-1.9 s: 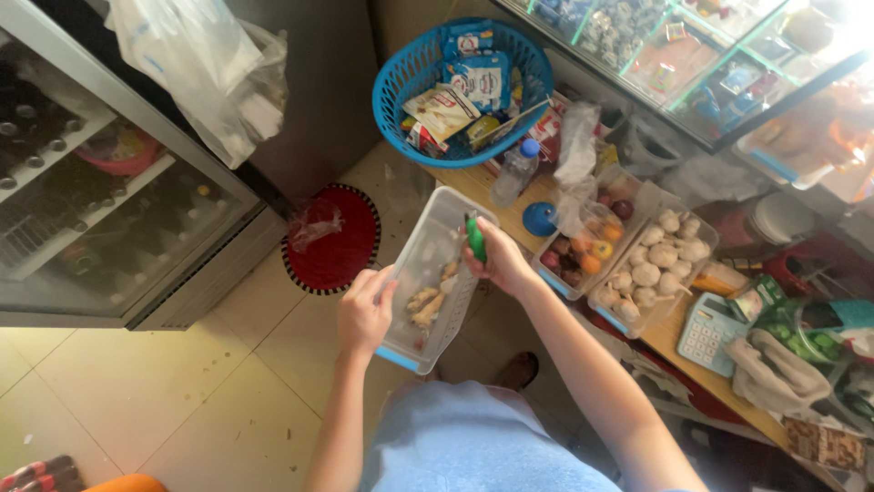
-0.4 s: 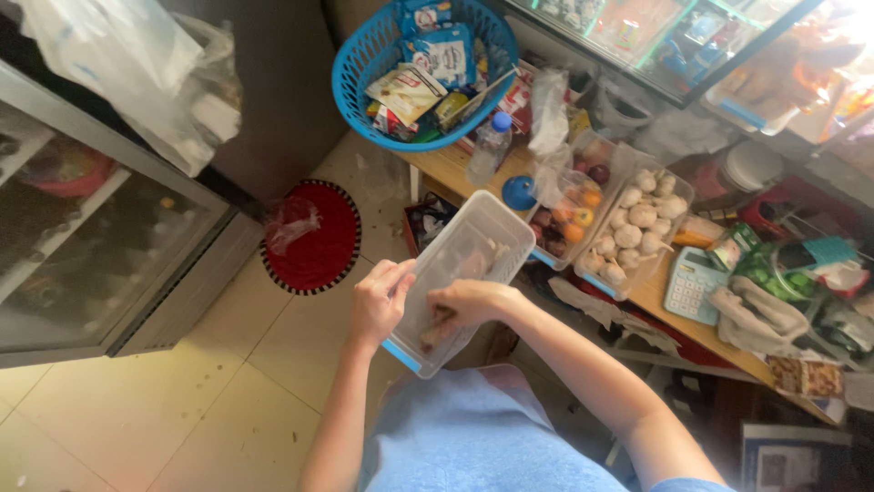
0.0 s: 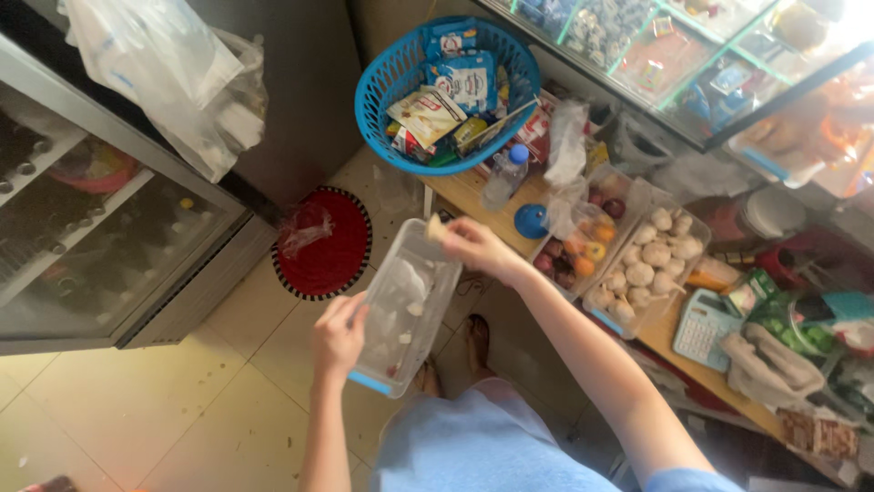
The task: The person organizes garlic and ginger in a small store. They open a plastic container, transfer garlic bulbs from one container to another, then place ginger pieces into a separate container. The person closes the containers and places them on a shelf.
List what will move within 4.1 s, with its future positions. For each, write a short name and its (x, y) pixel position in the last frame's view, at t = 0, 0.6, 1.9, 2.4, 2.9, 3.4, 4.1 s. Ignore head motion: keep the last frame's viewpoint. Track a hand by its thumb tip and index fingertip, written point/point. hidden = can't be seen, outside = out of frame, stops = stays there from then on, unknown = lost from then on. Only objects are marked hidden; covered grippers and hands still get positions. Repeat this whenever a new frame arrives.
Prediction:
clear plastic bin with blue handle: (406, 306) (369, 306) (428, 266) (459, 311) (488, 314) (592, 290) outside
clear bin of garlic bulbs: (650, 268) (650, 268) (650, 268) (650, 268) (643, 289) (649, 345) outside
ginger pieces: (437, 228) (456, 131) hidden hidden hidden hidden hidden
left hand: (366, 305)/(363, 293) (328, 315)/(323, 307) (415, 323)/(387, 310) (418, 307)/(414, 322) (418, 326)/(431, 308) (530, 315)/(527, 290) (703, 489)/(710, 460)
right hand: (448, 241)/(445, 236) (436, 137)/(460, 129) (461, 301)/(465, 294) (605, 342)/(595, 339) (632, 340)/(621, 341) (634, 410)/(618, 411) outside

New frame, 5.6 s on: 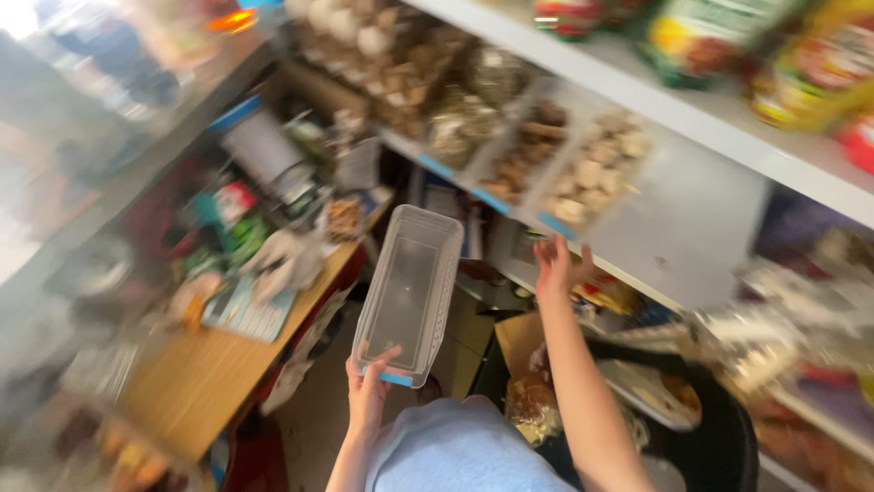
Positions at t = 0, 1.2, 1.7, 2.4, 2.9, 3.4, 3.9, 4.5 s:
clear plastic bin with blue handle: (408, 294) outside outside outside outside (189, 485) (170, 380) (170, 380)
beige cleaning cloth: (287, 262) (264, 405) outside outside outside (317, 384) (282, 266) (274, 274)
thin clear plastic bag: outside outside outside outside outside outside outside (55, 488)
bunch of orange tomatoes: (123, 456) (123, 456) (123, 456) (123, 456) (123, 456) (123, 456) (123, 456) (106, 472)
left hand: (378, 361)/(368, 343) outside outside outside outside outside (228, 427)/(239, 418) outside
right hand: (558, 243)/(585, 247) (209, 464)/(189, 452) outside outside outside (305, 388)/(298, 379) (274, 286)/(288, 261) (201, 359)/(196, 352)

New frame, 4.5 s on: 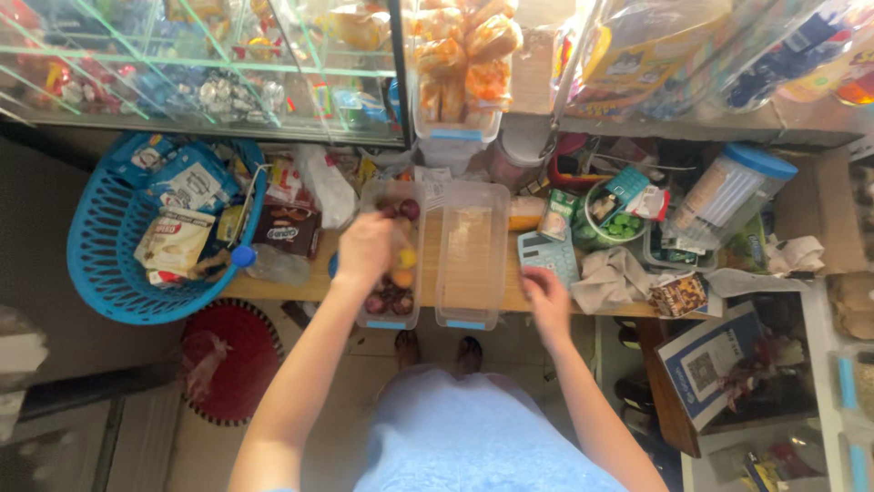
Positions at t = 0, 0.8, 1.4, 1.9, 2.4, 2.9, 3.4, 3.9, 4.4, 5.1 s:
thin clear plastic bag: (389, 249) (467, 270) (486, 253) (394, 323) (228, 354) (228, 354) hidden hidden hidden hidden
bunch of orange tomatoes: (402, 265) (470, 274) (460, 285) stops
red onion: hidden hidden hidden hidden hidden hidden (377, 263) (383, 251) (403, 251) (454, 206)
left hand: (384, 236)/(384, 236) (450, 301)/(464, 280) (476, 257)/(480, 250) (401, 317)/(405, 307) (326, 334)/(325, 311) (460, 352)/(460, 327) (366, 303)/(368, 294) (395, 265)/(381, 232) (383, 242)/(380, 231) (404, 246)/(398, 234)
right hand: (527, 283)/(525, 272) (488, 260)/(492, 262) (488, 269)/(501, 251) (482, 275)/(475, 259) (471, 316)/(471, 291) (465, 278)/(458, 253) (388, 292)/(381, 271) (402, 259)/(398, 245) (411, 264)/(407, 241) (451, 232)/(457, 219)

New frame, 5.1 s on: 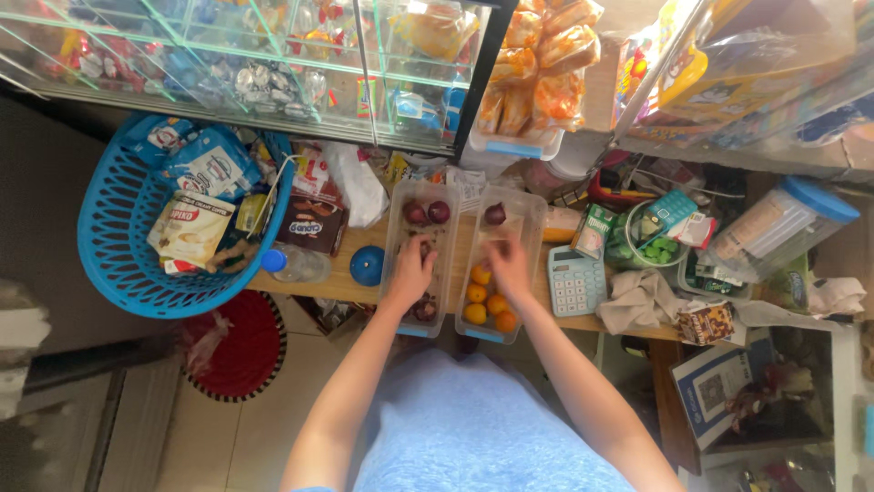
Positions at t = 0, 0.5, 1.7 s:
red onion: (422, 251) (436, 260) (501, 247)
right hand: (483, 243)/(488, 228) (451, 263)/(449, 258) (457, 276)/(453, 259)

